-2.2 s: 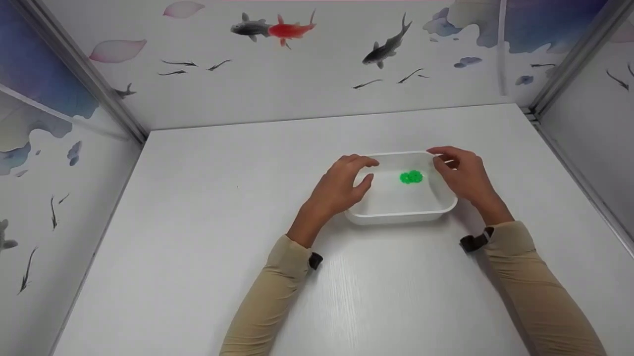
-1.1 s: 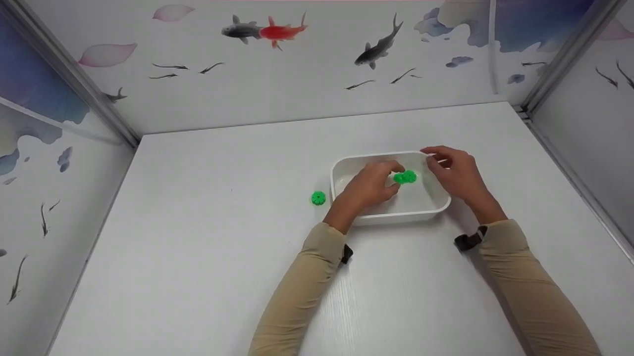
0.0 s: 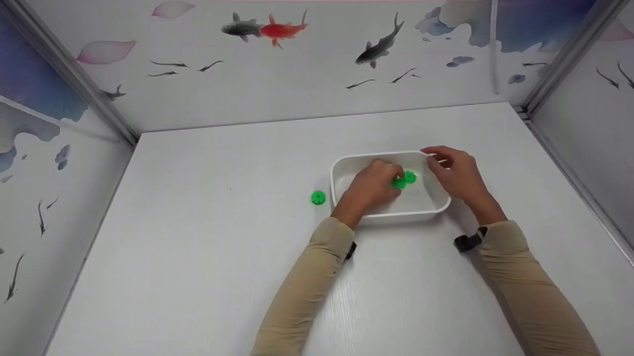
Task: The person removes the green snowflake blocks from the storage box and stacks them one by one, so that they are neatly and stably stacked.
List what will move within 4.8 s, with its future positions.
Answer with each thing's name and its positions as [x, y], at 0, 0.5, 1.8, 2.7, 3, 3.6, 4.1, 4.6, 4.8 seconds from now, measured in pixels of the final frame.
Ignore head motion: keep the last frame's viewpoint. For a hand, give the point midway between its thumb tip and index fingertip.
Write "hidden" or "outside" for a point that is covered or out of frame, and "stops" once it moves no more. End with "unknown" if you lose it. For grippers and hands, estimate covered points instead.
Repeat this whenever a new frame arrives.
green snowflake block: [398, 183] [399, 188] [395, 188] [391, 188] [386, 187] [365, 187] [351, 193] [333, 186] [324, 185]
left hand: [404, 185] [404, 189] [403, 192] [400, 191] [395, 189] [373, 191] [360, 196] [342, 188] [334, 188]

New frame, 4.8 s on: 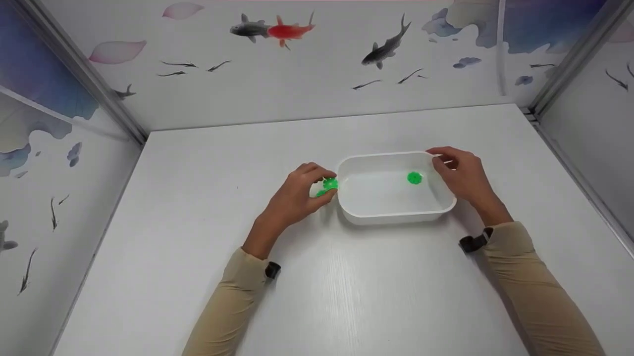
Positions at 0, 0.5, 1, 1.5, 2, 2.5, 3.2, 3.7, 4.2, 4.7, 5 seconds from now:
green snowflake block: [330, 184] [323, 191] [323, 194] stops
left hand: [340, 187] [333, 192] [332, 196] [332, 198] [332, 197] [333, 198] [333, 198] [336, 184] [346, 174] [375, 173] [389, 172]

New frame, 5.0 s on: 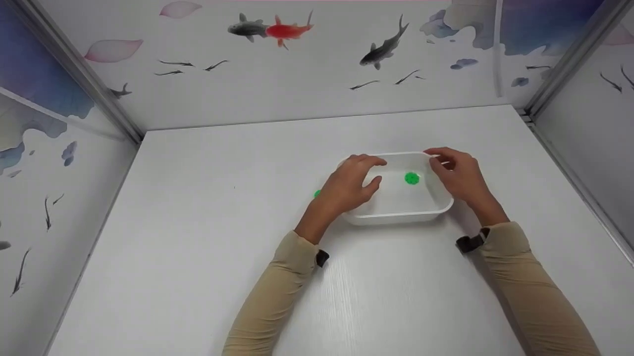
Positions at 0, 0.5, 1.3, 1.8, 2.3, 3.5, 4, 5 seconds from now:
green snowflake block: [411, 178] [411, 178] [411, 178] [411, 178] [406, 182] [401, 184] [389, 184] [354, 178]
left hand: [387, 172] [399, 170] [413, 177] [414, 184] [413, 186] [411, 187] [399, 188] [364, 182]

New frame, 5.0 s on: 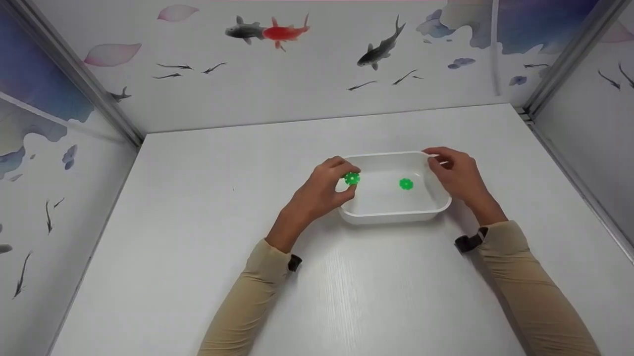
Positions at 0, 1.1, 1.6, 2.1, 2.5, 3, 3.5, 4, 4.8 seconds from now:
green snowflake block: [352, 178] [326, 183] [320, 188] [320, 195] stops
left hand: [362, 182] [336, 186] [330, 189] [329, 196] [328, 197] [329, 196] [329, 197] [329, 197] [333, 181]

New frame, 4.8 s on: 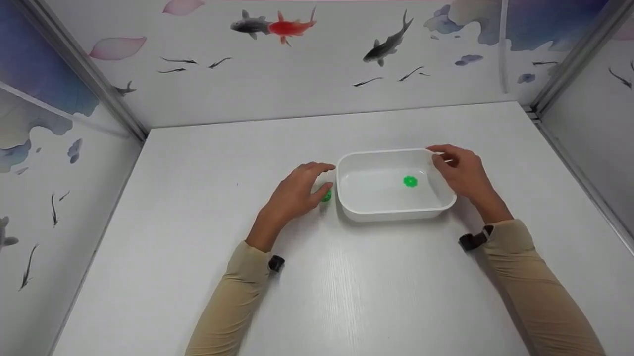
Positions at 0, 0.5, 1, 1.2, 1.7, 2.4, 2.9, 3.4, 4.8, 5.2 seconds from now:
left hand: [338, 178] [344, 167] [366, 170] [381, 173] [410, 179] [420, 183] stops

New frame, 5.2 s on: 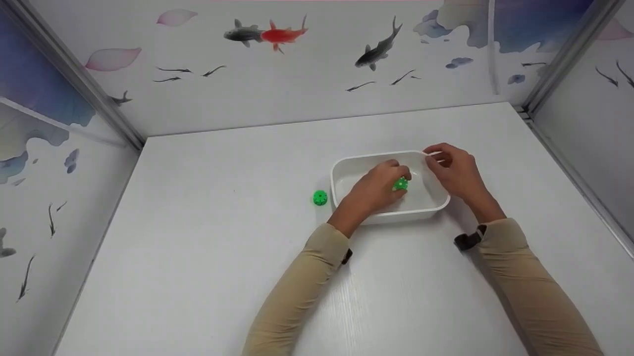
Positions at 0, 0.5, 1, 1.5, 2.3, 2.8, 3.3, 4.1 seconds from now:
green snowflake block: [400, 184] [389, 180] [382, 184] [359, 188] [322, 180] [315, 183] [318, 193] [318, 195]
left hand: [412, 187] [401, 185] [393, 188] [370, 191] [334, 182] [328, 187] [329, 195] [330, 197]

